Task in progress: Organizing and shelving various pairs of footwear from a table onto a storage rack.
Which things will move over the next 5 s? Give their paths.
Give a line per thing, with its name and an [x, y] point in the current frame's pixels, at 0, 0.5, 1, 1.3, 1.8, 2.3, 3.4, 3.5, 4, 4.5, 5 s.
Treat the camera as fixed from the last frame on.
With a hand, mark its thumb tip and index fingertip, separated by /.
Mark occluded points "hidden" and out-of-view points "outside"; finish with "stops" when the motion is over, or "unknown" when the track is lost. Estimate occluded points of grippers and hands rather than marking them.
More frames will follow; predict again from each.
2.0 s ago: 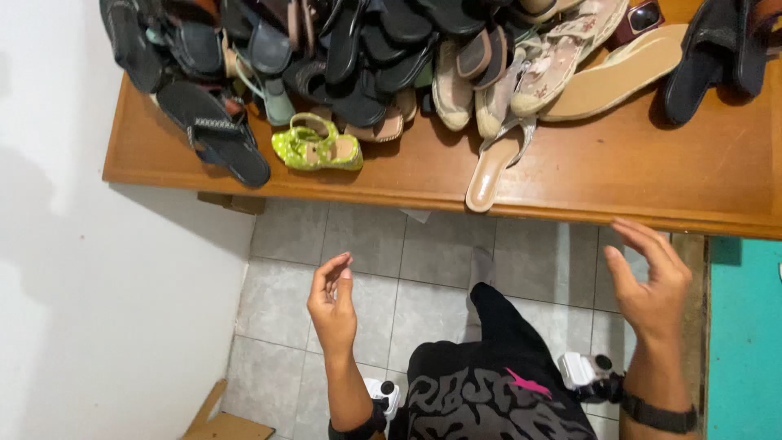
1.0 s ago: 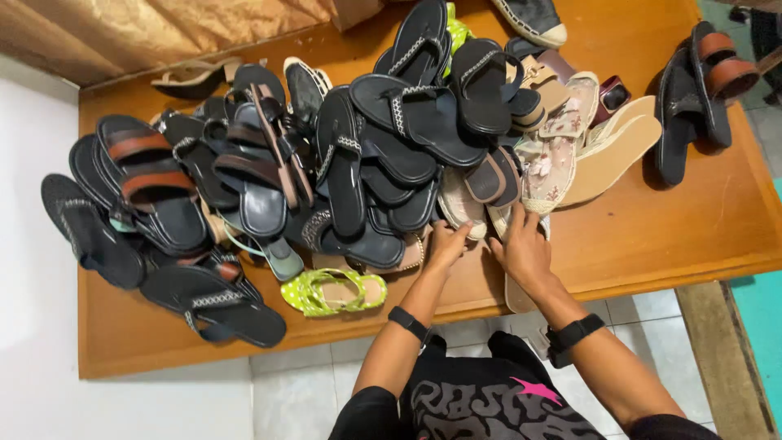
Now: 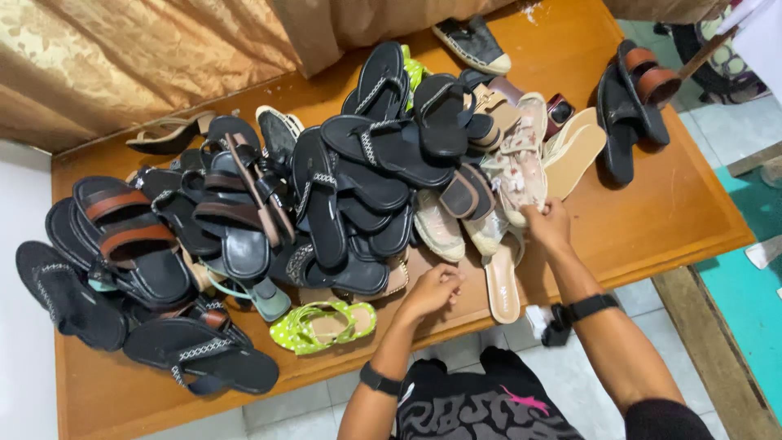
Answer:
floral embroidered espadrille mule: [525, 137] [563, 182] [513, 224] [452, 248] [495, 282] [502, 301] [476, 290] [467, 283] [482, 225] [510, 214] [502, 239]
floral embroidered espadrille mule: [523, 183] [604, 229] [611, 266] [682, 225] [604, 270] [626, 293] [564, 296] [555, 291] [610, 334] [609, 326] [621, 347]
left hand: [461, 281]/[458, 282] [500, 255]/[498, 243] [448, 233]/[453, 187] [389, 256]/[386, 216] [426, 294]/[408, 232] [444, 319]/[428, 262] [419, 298]/[419, 244] [420, 291]/[424, 239] [460, 240]/[463, 234] [485, 233]/[477, 206] [476, 262]/[461, 216]
right hand: [523, 208]/[534, 206] [640, 252]/[628, 234] [657, 267]/[618, 246] [751, 248]/[697, 224] [652, 240]/[610, 240] [649, 251]/[608, 260] [592, 270]/[565, 270] [588, 269]/[566, 270] [611, 313]/[570, 282] [613, 318]/[579, 304] [607, 293]/[590, 288]

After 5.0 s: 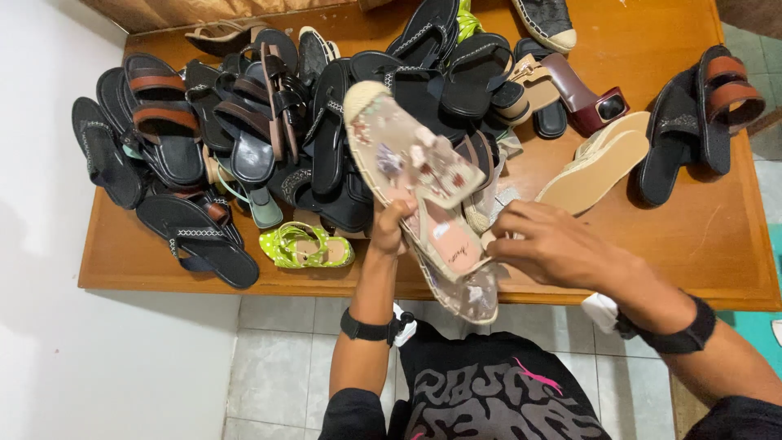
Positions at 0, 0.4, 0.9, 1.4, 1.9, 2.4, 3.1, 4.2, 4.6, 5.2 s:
floral embroidered espadrille mule: [415, 174] [397, 177] [377, 188] [426, 194] [419, 221] [430, 243] [494, 245] outside outside outside
floral embroidered espadrille mule: [462, 281] [479, 282] [482, 254] [496, 265] [495, 281] [493, 271] [575, 232] outside outside outside
left hand: [408, 203]/[414, 160] [398, 214]/[402, 167] [378, 209]/[389, 187] [437, 235]/[432, 201] [338, 177]/[383, 149] [295, 165]/[343, 144] [446, 263]/[458, 229] outside outside outside
right hand: [507, 257]/[491, 248] [476, 269]/[469, 259] [517, 271]/[510, 238] [532, 278]/[521, 259] [563, 275]/[525, 262] [553, 259]/[519, 261] [639, 268]/[610, 231] outside outside outside

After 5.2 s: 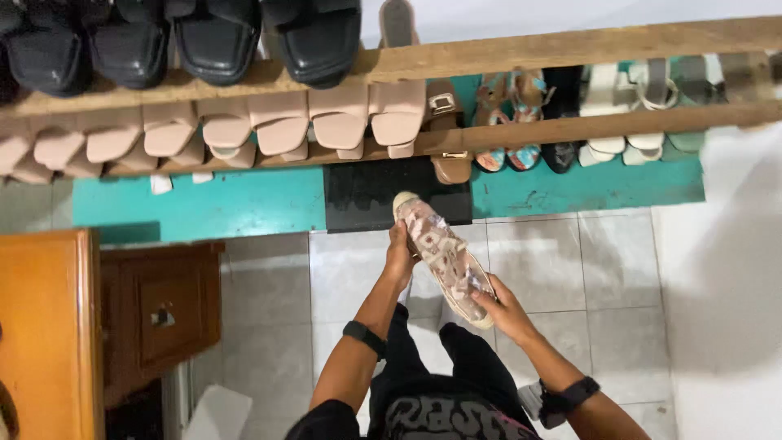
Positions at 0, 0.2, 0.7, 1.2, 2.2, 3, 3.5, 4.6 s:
floral embroidered espadrille mule: [434, 242] [426, 213] [420, 171] [414, 155] hidden hidden hidden hidden
floral embroidered espadrille mule: [459, 281] [448, 246] [429, 194] [420, 164] [426, 166] [415, 176] [415, 176] hidden
left hand: [401, 218]/[411, 217] [404, 208]/[402, 204] [413, 188]/[408, 179] [412, 169]/[402, 153] [411, 163]/[410, 158] [295, 305]/[290, 294] outside outside
right hand: [473, 293]/[471, 277] [461, 258]/[460, 243] [432, 202]/[439, 192] [419, 173]/[439, 161] [421, 168]/[437, 154] [428, 245]/[425, 239] [293, 338]/[291, 328] outside

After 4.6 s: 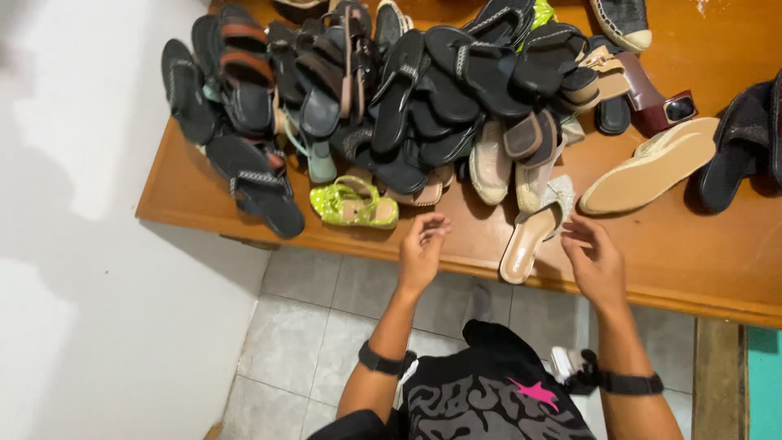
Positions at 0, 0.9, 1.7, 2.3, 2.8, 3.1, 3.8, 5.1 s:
white mesh espadrille mule: [544, 153] [524, 133] [543, 154] [505, 110] [437, 91] [374, 115] [364, 118] [406, 85]
white mesh espadrille mule: [533, 183] [519, 176] [556, 202] [551, 196] [484, 166] [488, 173] [489, 179] [458, 152]
left hand: [440, 231]/[442, 218] [457, 189]/[438, 167] [453, 183]/[440, 158] [441, 128]/[469, 106] [398, 112]/[413, 85] [312, 118]/[338, 85] [295, 113]/[323, 79] [358, 97]/[351, 53]
right hand: [568, 240]/[574, 219] [506, 192]/[538, 160] [560, 210]/[571, 197] [577, 239]/[590, 196] [492, 196]/[489, 142] [524, 201]/[519, 128] [526, 205]/[524, 138] [474, 185]/[483, 118]

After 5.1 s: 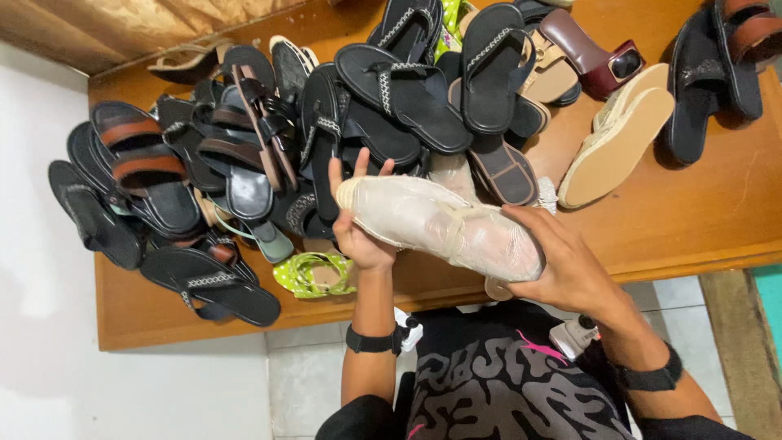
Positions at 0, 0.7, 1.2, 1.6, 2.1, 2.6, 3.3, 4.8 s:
white mesh espadrille mule: [409, 216] [568, 220] outside outside outside outside outside hidden
white mesh espadrille mule: [483, 241] [614, 286] outside outside outside outside outside outside
left hand: [356, 216]/[339, 156] [519, 158]/[548, 142] outside outside outside outside outside outside
right hand: [508, 281]/[506, 206] [584, 326]/[642, 255] outside outside outside outside outside outside

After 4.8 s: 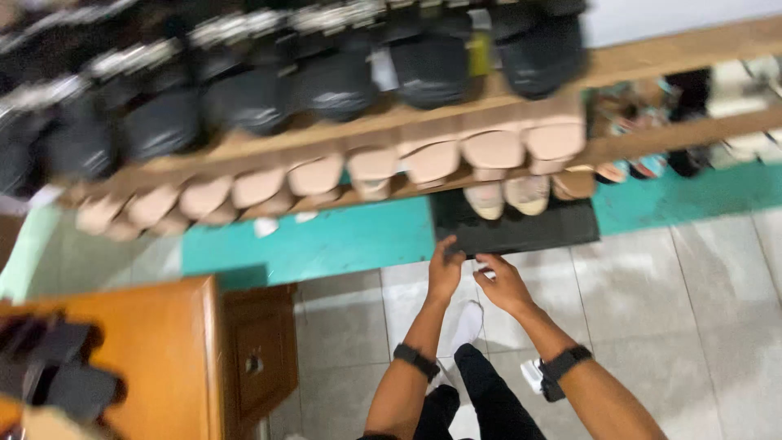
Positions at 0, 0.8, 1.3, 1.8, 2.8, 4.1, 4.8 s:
left hand: [455, 254]/[449, 238] outside outside outside outside outside outside
right hand: [475, 273]/[478, 254] outside outside outside outside outside outside

